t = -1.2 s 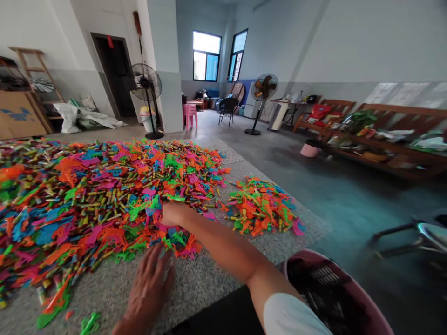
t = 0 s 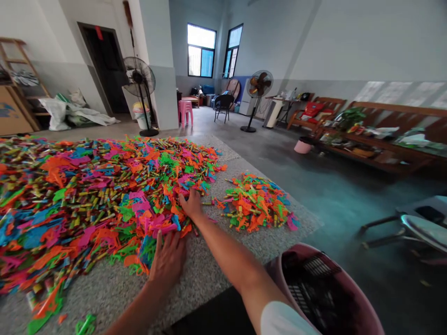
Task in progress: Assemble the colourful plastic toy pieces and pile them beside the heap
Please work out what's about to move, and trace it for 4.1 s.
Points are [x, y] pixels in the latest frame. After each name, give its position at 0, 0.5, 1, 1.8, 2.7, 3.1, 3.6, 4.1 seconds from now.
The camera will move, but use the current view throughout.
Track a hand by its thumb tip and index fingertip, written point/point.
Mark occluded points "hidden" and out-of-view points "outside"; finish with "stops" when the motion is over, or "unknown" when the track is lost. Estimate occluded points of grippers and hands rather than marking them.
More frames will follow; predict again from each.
large heap of colourful plastic toy pieces: [101, 195] [88, 198] [84, 202] [84, 202] [58, 210] [61, 213] [56, 211] [74, 201]
left hand: [182, 248]/[184, 240] [151, 252]/[152, 243] [172, 264]/[176, 253] [182, 245]/[182, 234] [91, 250]/[93, 244] [152, 284]/[155, 262] [162, 261]/[160, 246] [107, 242]/[111, 228]
right hand: [181, 195]/[188, 187] [165, 211]/[166, 197] [189, 205]/[195, 198] [180, 204]/[182, 193] [131, 220]/[134, 202] [186, 201]/[194, 197] [153, 207]/[159, 201] [101, 203]/[117, 191]

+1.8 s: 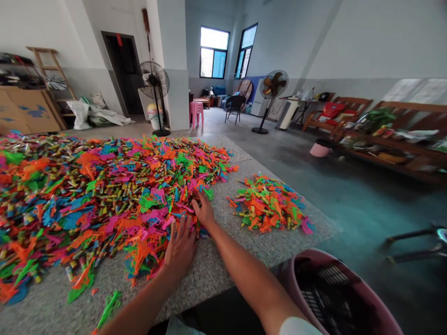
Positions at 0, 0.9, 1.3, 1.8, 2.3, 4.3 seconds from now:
large heap of colourful plastic toy pieces: [112, 193] [93, 198] [92, 202] [89, 200] [103, 192] [104, 191]
left hand: [196, 239]/[196, 229] [117, 236]/[118, 230] [170, 270]/[173, 251] [177, 252]/[176, 238] [130, 230]/[133, 218] [130, 278]/[136, 256]
right hand: [193, 201]/[196, 190] [151, 212]/[153, 196] [199, 198]/[207, 195] [169, 202]/[174, 196] [126, 195]/[138, 185] [191, 170]/[196, 166]

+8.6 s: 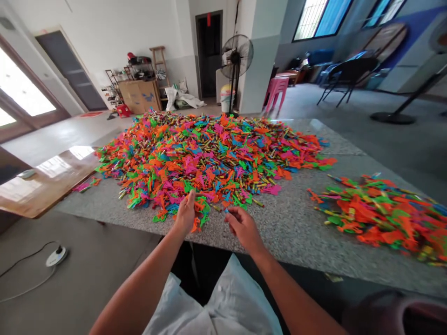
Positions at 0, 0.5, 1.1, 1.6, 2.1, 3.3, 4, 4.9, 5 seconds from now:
blue and yellow foil-wrapped stick: [227, 211] [219, 208] [219, 214] [225, 218] hidden hidden hidden hidden hidden
orange plastic toy gun: [193, 200] [204, 210] [206, 206] [214, 211] hidden hidden hidden hidden hidden
pink plastic toy gun: hidden hidden hidden hidden hidden [233, 197] [232, 199] [336, 180] hidden
left hand: [194, 190]/[202, 194] [209, 208]/[207, 208] [212, 206]/[211, 206] [221, 211]/[217, 216] [233, 199]/[228, 195] [243, 199]/[239, 199] [243, 202]/[238, 204] [263, 200]/[263, 196] [267, 196]/[269, 191]
right hand: [226, 212]/[226, 213] [222, 209]/[222, 209] [222, 213]/[220, 217] [227, 220]/[227, 230] [346, 193]/[339, 196] [252, 204]/[251, 202] [252, 208]/[249, 206] [345, 194]/[342, 197] [360, 187]/[354, 190]

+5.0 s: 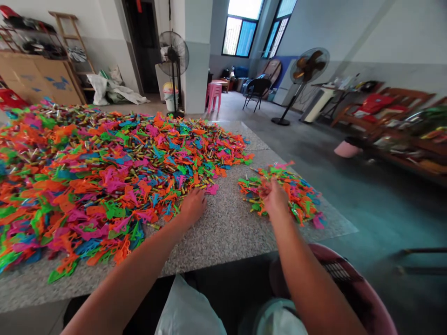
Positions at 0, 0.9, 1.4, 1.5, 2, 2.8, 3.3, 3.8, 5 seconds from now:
pink plastic toy gun: [211, 190] [191, 198] [181, 207] [178, 206] [177, 208] [178, 212] [181, 215] hidden hidden
yellow foil-wrapped stick: hidden [207, 188] [195, 205] [192, 210] [192, 215] [191, 220] [190, 219] hidden hidden
green plastic toy gun: hidden hidden hidden [180, 219] [180, 219] [180, 219] [180, 219] [180, 219] [167, 224]
left hand: [205, 198]/[207, 193] [194, 201]/[196, 196] [186, 209]/[185, 201] [183, 207]/[182, 204] [181, 208]/[181, 206] [181, 213]/[181, 212] [183, 217]/[184, 212] [175, 210]/[177, 205] [170, 233]/[173, 220]
right hand: [266, 178]/[263, 181] [208, 190]/[207, 191] [196, 210]/[195, 208] [195, 214]/[193, 211] [196, 216]/[192, 215] [194, 217]/[191, 218] [193, 215]/[190, 216] [234, 186]/[233, 186] [183, 224]/[187, 222]

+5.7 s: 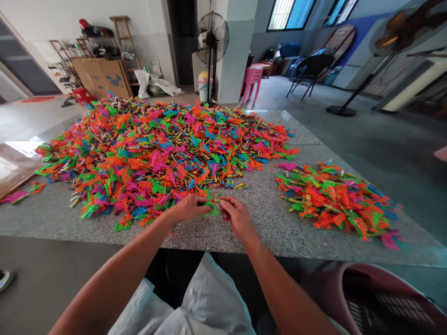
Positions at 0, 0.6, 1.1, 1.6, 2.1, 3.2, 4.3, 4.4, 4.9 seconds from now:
green plastic toy gun: [212, 207] [211, 213] [210, 215] [211, 218] hidden hidden hidden hidden hidden
gold foil-wrapped stick: [218, 200] [218, 208] [218, 211] [219, 215] hidden hidden hidden hidden hidden
blue plastic toy gun: hidden hidden hidden hidden hidden [205, 202] [207, 208] [208, 210] [339, 161]
reddish foil-wrapped stick: hidden hidden hidden hidden hidden [216, 187] [218, 202] [220, 206] hidden
left hand: [210, 209]/[204, 212] [211, 214]/[205, 218] [210, 214]/[208, 219] [213, 216]/[209, 218] [204, 181]/[201, 177] [209, 195]/[209, 198] [212, 201]/[208, 205] [214, 203]/[209, 209] [207, 194]/[208, 191]
right hand: [221, 201]/[219, 201] [220, 205]/[220, 210] [220, 206]/[220, 212] [221, 213]/[222, 221] [280, 180]/[278, 184] [216, 189]/[215, 189] [219, 200]/[221, 208] [220, 205]/[221, 213] [285, 182]/[280, 185]

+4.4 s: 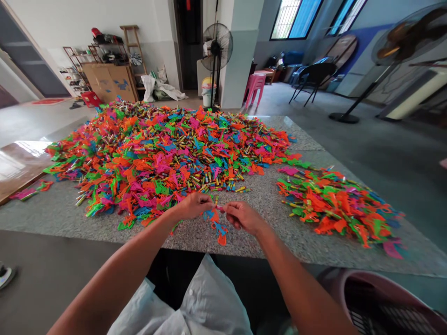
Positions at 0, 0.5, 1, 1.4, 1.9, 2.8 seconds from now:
blue plastic toy gun: [209, 212] [338, 167] hidden hidden hidden hidden
orange plastic toy gun: hidden hidden hidden hidden [226, 204] [220, 211]
shiny foil-wrapped stick: hidden hidden [236, 195] [234, 201] [229, 194] [225, 203]
left hand: [215, 205]/[211, 211] [209, 196]/[209, 194] [230, 179]/[229, 176] [229, 177]/[226, 179] [224, 201]/[221, 207] [221, 207]/[215, 210]
right hand: [221, 207]/[222, 215] [286, 187]/[281, 189] [240, 198]/[239, 197] [237, 203]/[239, 205] [231, 194]/[230, 193] [227, 207]/[225, 206]

